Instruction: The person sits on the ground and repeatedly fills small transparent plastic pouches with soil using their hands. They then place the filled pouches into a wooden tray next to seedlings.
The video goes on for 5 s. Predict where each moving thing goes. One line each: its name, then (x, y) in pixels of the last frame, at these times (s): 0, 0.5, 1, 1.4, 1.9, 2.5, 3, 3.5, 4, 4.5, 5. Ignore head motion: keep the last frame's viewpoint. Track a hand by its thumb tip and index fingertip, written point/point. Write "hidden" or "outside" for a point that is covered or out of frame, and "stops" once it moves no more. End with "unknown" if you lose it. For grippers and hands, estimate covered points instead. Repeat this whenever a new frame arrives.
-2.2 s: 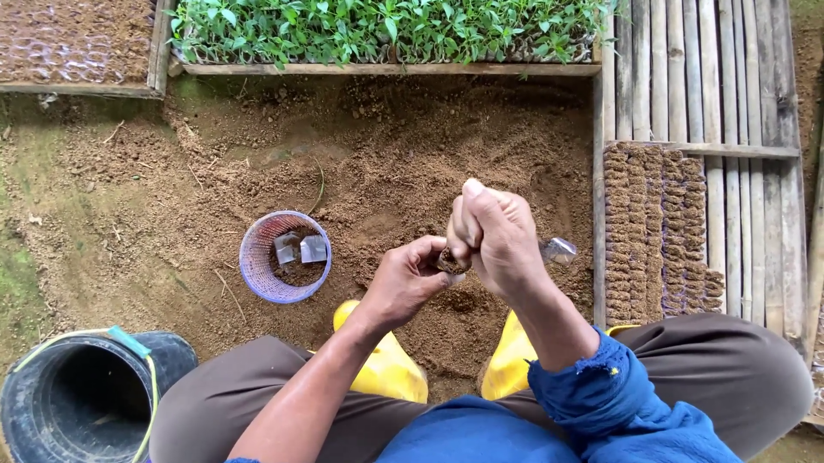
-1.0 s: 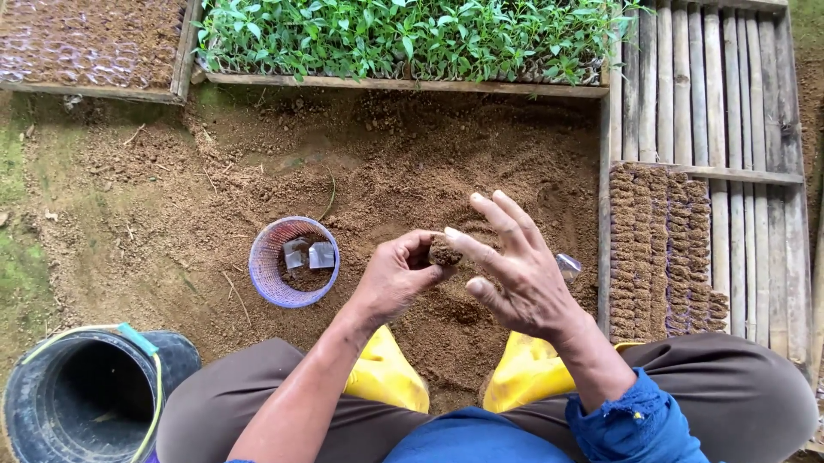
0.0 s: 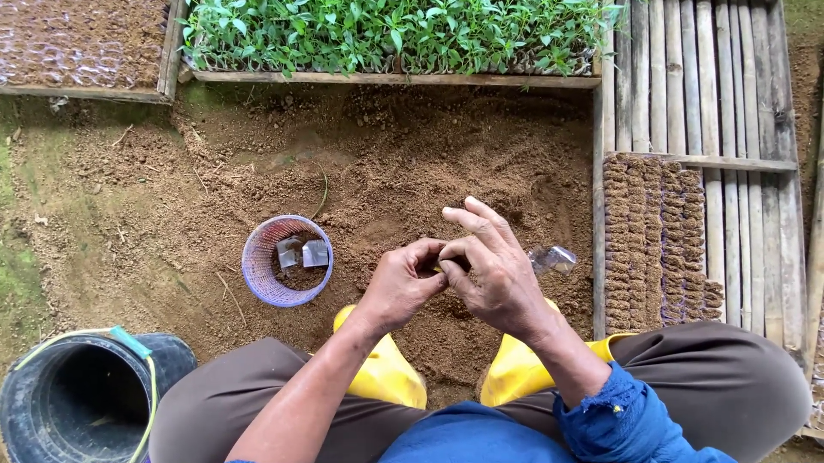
right hand: (444, 261)/(446, 255) (496, 220)/(485, 211) (485, 258)/(439, 243) (491, 262)/(434, 252) (500, 255)/(457, 236) (499, 266)/(438, 256) (507, 270)/(438, 258) (506, 265)/(441, 253) (498, 259)/(458, 238) (495, 259)/(453, 236) (502, 263)/(451, 243)

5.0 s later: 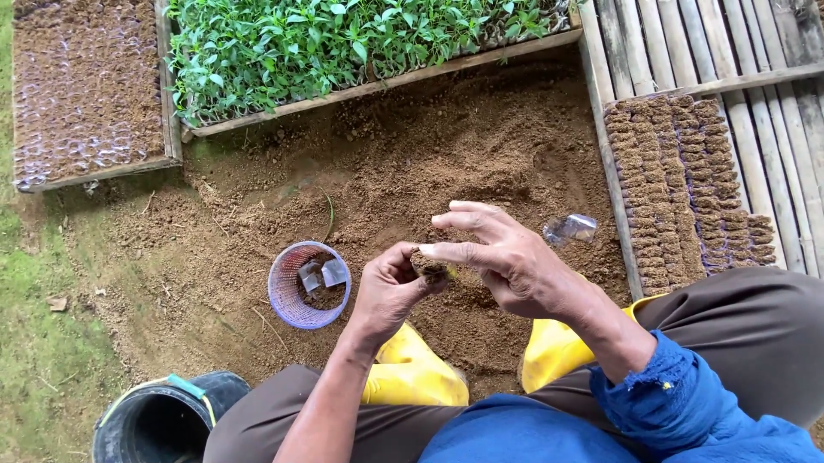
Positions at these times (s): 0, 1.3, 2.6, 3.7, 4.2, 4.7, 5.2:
soil-filled small plastic pouch: (430, 268) (429, 276) (428, 270) (776, 192) (751, 195) (770, 191) (773, 195)
left hand: (442, 278)/(433, 251) (443, 292)/(441, 263) (433, 298)/(416, 229) unknown
right hand: (486, 252)/(423, 248) (484, 252)/(414, 269) (453, 264)/(459, 266) (781, 198)/(788, 186) (768, 197)/(752, 195) (791, 205)/(759, 183) (778, 194)/(769, 200)

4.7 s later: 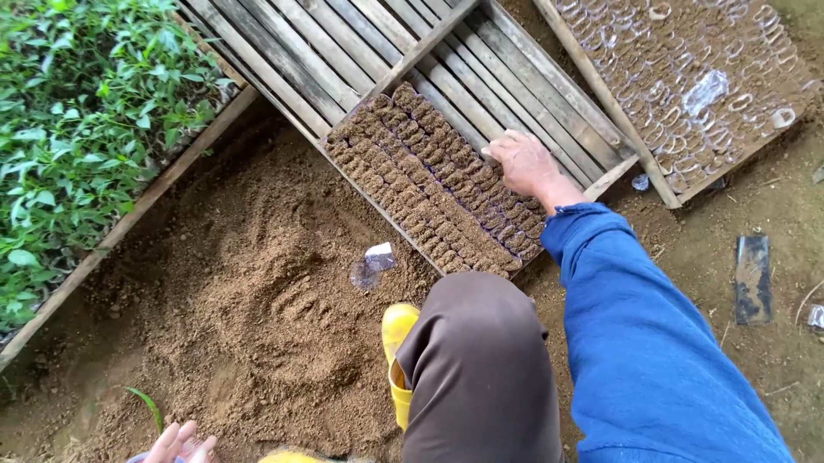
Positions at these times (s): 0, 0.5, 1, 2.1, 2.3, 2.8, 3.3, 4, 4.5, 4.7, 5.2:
soil-filled small plastic pouch: (492, 157) (495, 161) (505, 179) stops
small transparent plastic pouch: (363, 275) (363, 275) (363, 275) (363, 275) (363, 283) (306, 274) (154, 304) (97, 121) outside outside outside
left hand: (197, 461)/(175, 429) outside/(181, 425) outside/(120, 437) outside outside outside/(104, 451) (309, 447)/(281, 400) outside outside outside outside
right hand: (511, 161)/(482, 155) (497, 158)/(495, 166) (548, 73)/(550, 78) (359, 271)/(346, 271) (353, 271)/(342, 275) (305, 275)/(312, 270) (157, 297)/(160, 298) (111, 103)/(124, 109) outside outside outside

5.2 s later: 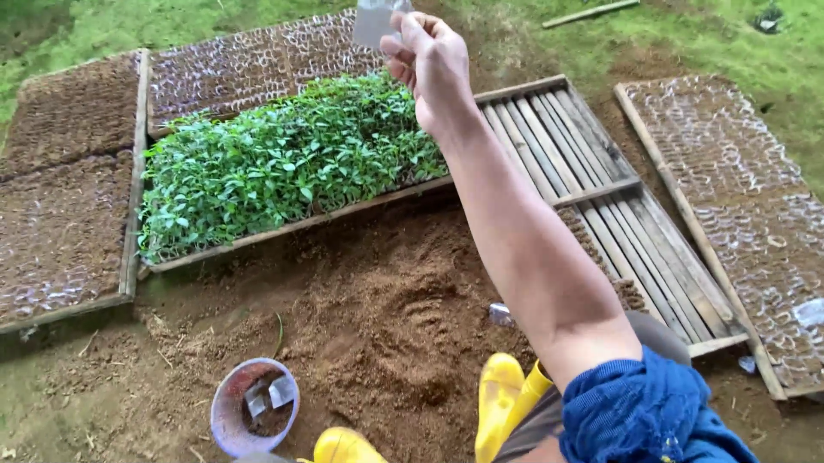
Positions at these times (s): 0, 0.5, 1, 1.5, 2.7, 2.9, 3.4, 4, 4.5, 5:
small transparent plastic pouch: (379, 22) (390, 236) (383, 285) (385, 304) (388, 310) (385, 308) stops
left hand: (573, 447)/(592, 432) (402, 317)/(406, 299) (378, 291)/(383, 293) (386, 302)/(386, 303) (374, 291)/(383, 304) (374, 290)/(381, 300) (373, 287)/(382, 297) (370, 280)/(382, 306) (372, 285)/(377, 291) (374, 281)/(382, 301)
right hand: (406, 25)/(400, 22) (416, 225)/(404, 227) (393, 280)/(391, 276) (380, 292)/(383, 294) (381, 288)/(387, 307) (381, 293)/(388, 299) (383, 290)/(385, 298) (388, 278)/(391, 305) (385, 288)/(386, 296) (381, 289)/(384, 306)

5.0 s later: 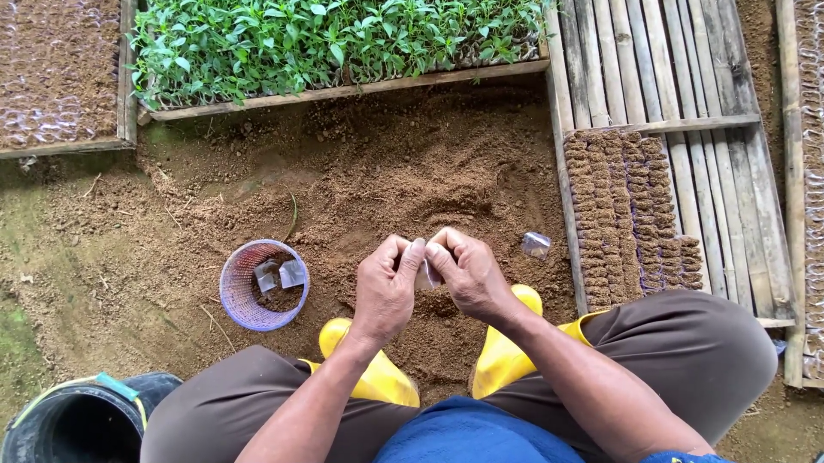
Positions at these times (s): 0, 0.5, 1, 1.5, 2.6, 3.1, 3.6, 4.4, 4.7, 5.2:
small transparent plastic pouch: (427, 269) (422, 262) (423, 249) (416, 254) (427, 247) (431, 239) (432, 244) (439, 240) (439, 238) (438, 246)
left hand: (421, 240)/(426, 265) (419, 237)/(422, 256) (410, 244)/(424, 239) (423, 245)/(428, 245) (418, 238)/(423, 242) (415, 246)/(427, 227) (417, 248)/(435, 230) (431, 258)/(437, 229) (418, 252)/(427, 227) (414, 253)/(430, 232)
right hand: (427, 247)/(427, 268) (426, 242)/(423, 249) (433, 236)/(428, 252) (427, 244)/(424, 261) (437, 239)/(433, 242) (440, 235)/(439, 240) (439, 238)/(440, 239) (454, 227)/(454, 233) stops

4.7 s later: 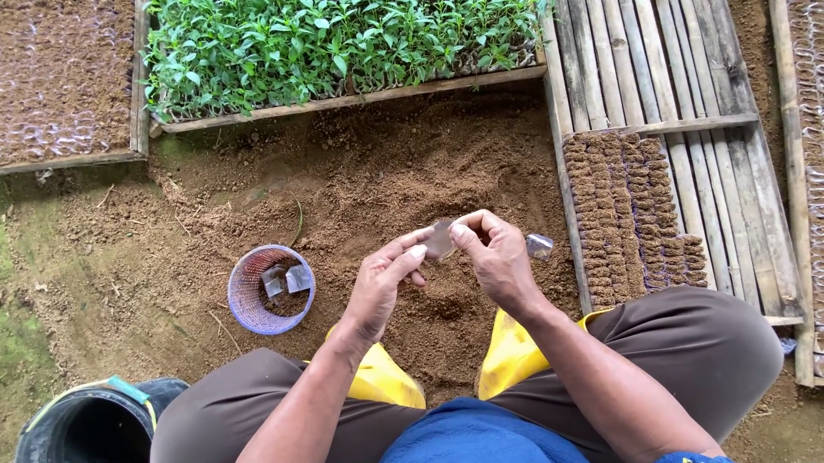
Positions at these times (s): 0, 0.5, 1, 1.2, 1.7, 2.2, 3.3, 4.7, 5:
small transparent plastic pouch: (440, 238) (440, 245) (354, 230) (366, 238) (377, 229) (377, 238) (396, 254) (393, 256) (381, 255)
left hand: (420, 252)/(429, 227) (415, 253)/(431, 232) (369, 257)/(354, 237) (376, 273)/(362, 237) (387, 268)/(374, 233) (390, 270)/(380, 240) (410, 289)/(400, 266) (403, 281)/(389, 269) (393, 285)/(382, 266)
right hand: (456, 228)/(454, 233) (452, 229)/(451, 235) (476, 213)/(485, 203) (468, 204)/(486, 181) (430, 200)/(447, 188) (426, 190)/(417, 205) (387, 206)/(402, 236) (423, 243)/(395, 257) (426, 229)/(393, 225)

